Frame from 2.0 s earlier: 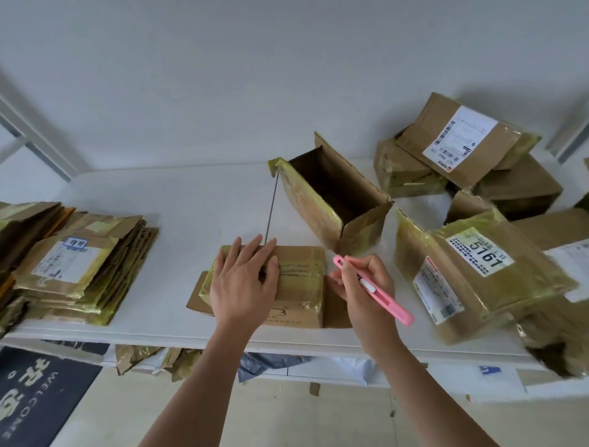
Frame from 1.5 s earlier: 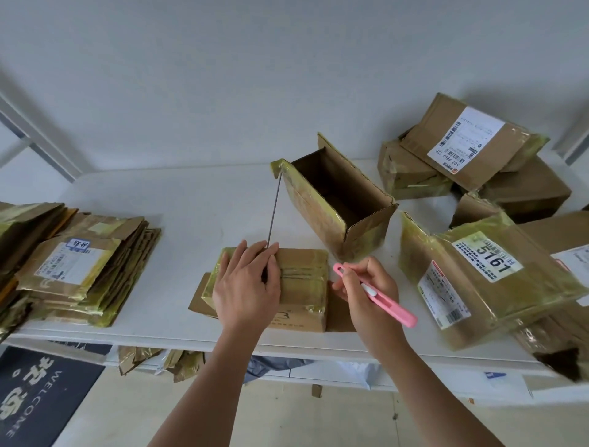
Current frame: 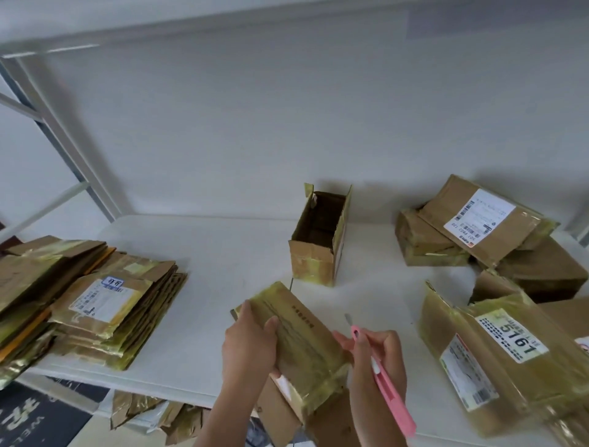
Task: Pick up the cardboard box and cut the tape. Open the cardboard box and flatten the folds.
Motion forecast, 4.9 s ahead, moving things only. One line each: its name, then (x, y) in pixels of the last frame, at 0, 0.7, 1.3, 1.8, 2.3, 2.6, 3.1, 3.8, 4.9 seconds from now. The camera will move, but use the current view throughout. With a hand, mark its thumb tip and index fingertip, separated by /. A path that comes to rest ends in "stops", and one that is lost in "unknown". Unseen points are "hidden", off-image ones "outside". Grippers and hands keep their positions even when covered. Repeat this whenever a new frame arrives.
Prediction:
small brown cardboard box with black logo: (296, 355) (288, 348) (295, 349) (290, 351) (291, 353) (292, 353) (294, 349) (262, 362) (266, 359)
pink utility knife: (383, 380) (396, 360) (394, 371) (386, 366) (386, 389) (391, 413) (394, 367) (420, 353) (420, 353)
left hand: (267, 314)/(252, 304) (306, 325)/(290, 309) (321, 361)/(310, 304) (322, 361)/(309, 303) (320, 365)/(307, 305) (320, 363)/(308, 304) (320, 343)/(307, 303) (257, 338)/(238, 327) (253, 340)/(245, 329)
right hand: (357, 334)/(356, 342) (372, 320)/(372, 329) (366, 331)/(365, 340) (360, 328)/(364, 339) (358, 350)/(363, 366) (361, 374)/(361, 386) (380, 346)/(383, 346) (275, 360)/(286, 336) (259, 345)/(276, 304)

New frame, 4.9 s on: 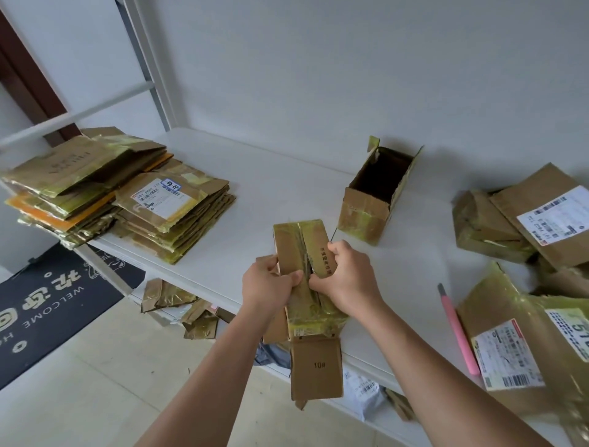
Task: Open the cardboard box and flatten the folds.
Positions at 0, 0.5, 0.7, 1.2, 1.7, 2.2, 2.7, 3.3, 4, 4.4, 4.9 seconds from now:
small brown cardboard box with black logo: (307, 290) (309, 293) (315, 292) (321, 293) (322, 289) (310, 293) (293, 293) (301, 294) (331, 291) (337, 290) (323, 299)
left hand: (299, 270)/(292, 259) (300, 272)/(289, 256) (303, 272)/(290, 255) (309, 269)/(302, 257) (337, 277)/(308, 277) (272, 282)/(265, 272) (273, 325)/(231, 240) (282, 285)/(237, 254) (289, 312)/(302, 286) (292, 304)/(303, 290) (235, 252)/(273, 291)
right hand: (306, 276)/(327, 245) (321, 275)/(326, 248) (339, 272)/(337, 256) (339, 279)/(347, 263) (341, 281)/(351, 264) (348, 285)/(348, 270) (326, 261)/(314, 258) (352, 282)/(352, 258) (346, 292)/(390, 239) (349, 286)/(390, 236) (399, 350)/(387, 278)

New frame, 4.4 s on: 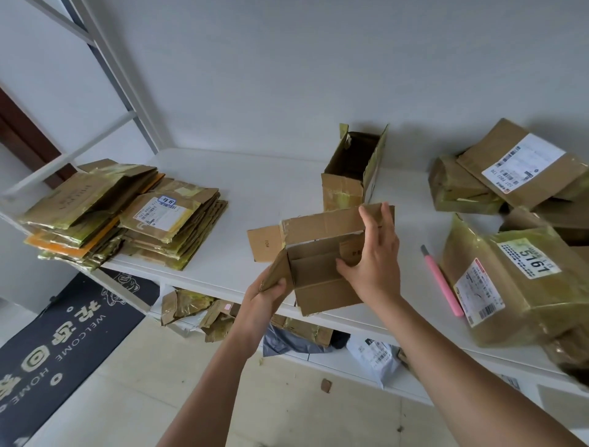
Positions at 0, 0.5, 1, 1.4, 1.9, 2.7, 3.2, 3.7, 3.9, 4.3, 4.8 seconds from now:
small brown cardboard box with black logo: (322, 263) (311, 272) (290, 298) (289, 301) (285, 299) (68, 177) (91, 204) (92, 199) (96, 204) (98, 202) (90, 190)
left hand: (285, 280)/(292, 266) (228, 244)/(268, 274) (254, 323)/(253, 309) (248, 296)/(250, 306) (241, 296)/(248, 307) (40, 212)/(41, 201) (75, 224)/(58, 224) (78, 221)/(62, 203) (78, 224)/(70, 212) (80, 224)/(72, 212) (134, 205)/(132, 188)
right hand: (335, 259)/(361, 208) (385, 304)/(362, 243) (316, 297)/(318, 274) (306, 308)/(316, 272) (306, 303)/(312, 272) (92, 187)/(89, 169) (107, 206)/(116, 192) (107, 202)/(109, 191) (109, 203)/(112, 192) (107, 201)/(112, 189) (174, 191)/(176, 168)

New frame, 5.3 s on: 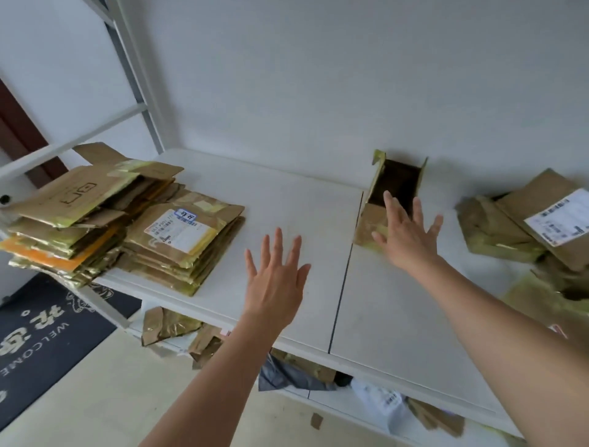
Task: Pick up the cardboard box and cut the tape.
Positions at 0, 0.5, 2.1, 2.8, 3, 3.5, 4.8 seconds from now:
pink utility knife: hidden hidden (520, 330) (488, 321) (483, 293) (428, 251) (423, 275)
long cardboard box with yellow tape: (391, 201) (374, 233) (393, 283) (372, 316) (373, 317) (383, 325) (381, 326)
left hand: (306, 262)/(297, 231) (313, 262)/(284, 227) (415, 300)/(401, 269) (392, 319)/(378, 297) (394, 319)/(368, 275) (396, 321)/(373, 282) (385, 316)/(372, 285)
right hand: (375, 228)/(389, 190) (445, 221)/(433, 228) (504, 350)/(506, 344) (469, 320)/(466, 300) (470, 273)/(450, 270) (418, 232)/(397, 242) (395, 260)/(407, 273)

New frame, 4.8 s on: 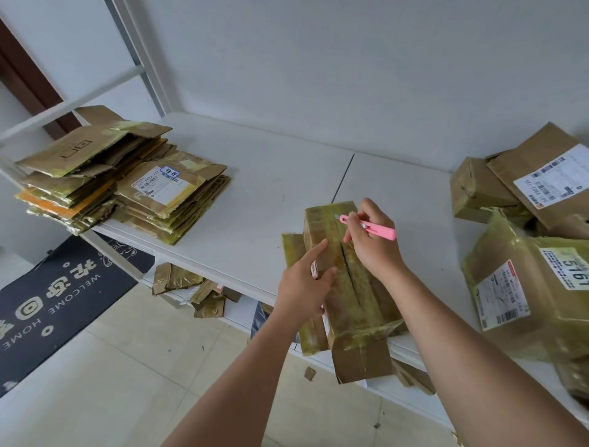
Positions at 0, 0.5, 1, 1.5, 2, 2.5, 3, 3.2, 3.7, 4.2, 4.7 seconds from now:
pink utility knife: (368, 227) (384, 272) (450, 369) (494, 377) (477, 335) (451, 317) (440, 336) (436, 357) (457, 309) (450, 332) (482, 368)
long cardboard box with yellow tape: (345, 281) (343, 281) (343, 278) (364, 279) (341, 273) (336, 276) (336, 273) (336, 272) (338, 270) (337, 269) (342, 267)
left hand: (334, 266)/(328, 238) (334, 267)/(327, 239) (334, 264)/(325, 235) (381, 280)/(386, 245) (371, 297)/(353, 236) (349, 292)/(356, 239) (345, 289)/(355, 239) (345, 289)/(355, 239) (350, 289)/(358, 239) (349, 287)/(357, 238) (368, 279)/(338, 227)
right hand: (351, 214)/(359, 226) (362, 265)/(373, 279) (420, 338)/(431, 367) (474, 335)/(459, 337) (451, 297)/(446, 299) (429, 284)/(425, 290) (419, 299)/(421, 311) (410, 316)/(414, 329) (437, 277)/(437, 286) (426, 296)/(427, 309) (455, 321)/(453, 327)

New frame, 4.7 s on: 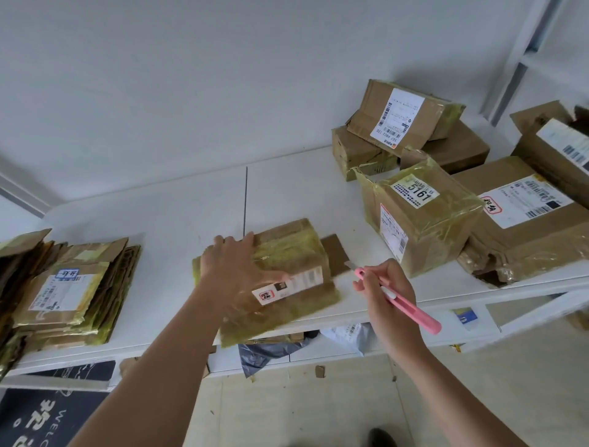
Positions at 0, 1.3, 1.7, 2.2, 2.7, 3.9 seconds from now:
pink utility knife: (396, 299) (367, 276) (361, 277) (377, 317) (363, 288) (365, 275)
long cardboard box with yellow tape: (267, 277) (256, 292) (257, 293) (256, 293) (258, 293) (251, 294)
left hand: (290, 275)/(250, 243) (290, 302)/(267, 252) (281, 299)/(268, 253) (279, 299)/(267, 254) (280, 300)/(268, 253) (262, 305)/(265, 257)
right hand: (364, 272)/(364, 279) (338, 254)/(341, 260) (334, 259)/(336, 267) (343, 296)/(349, 306) (334, 271)/(336, 278) (345, 256)/(345, 259)

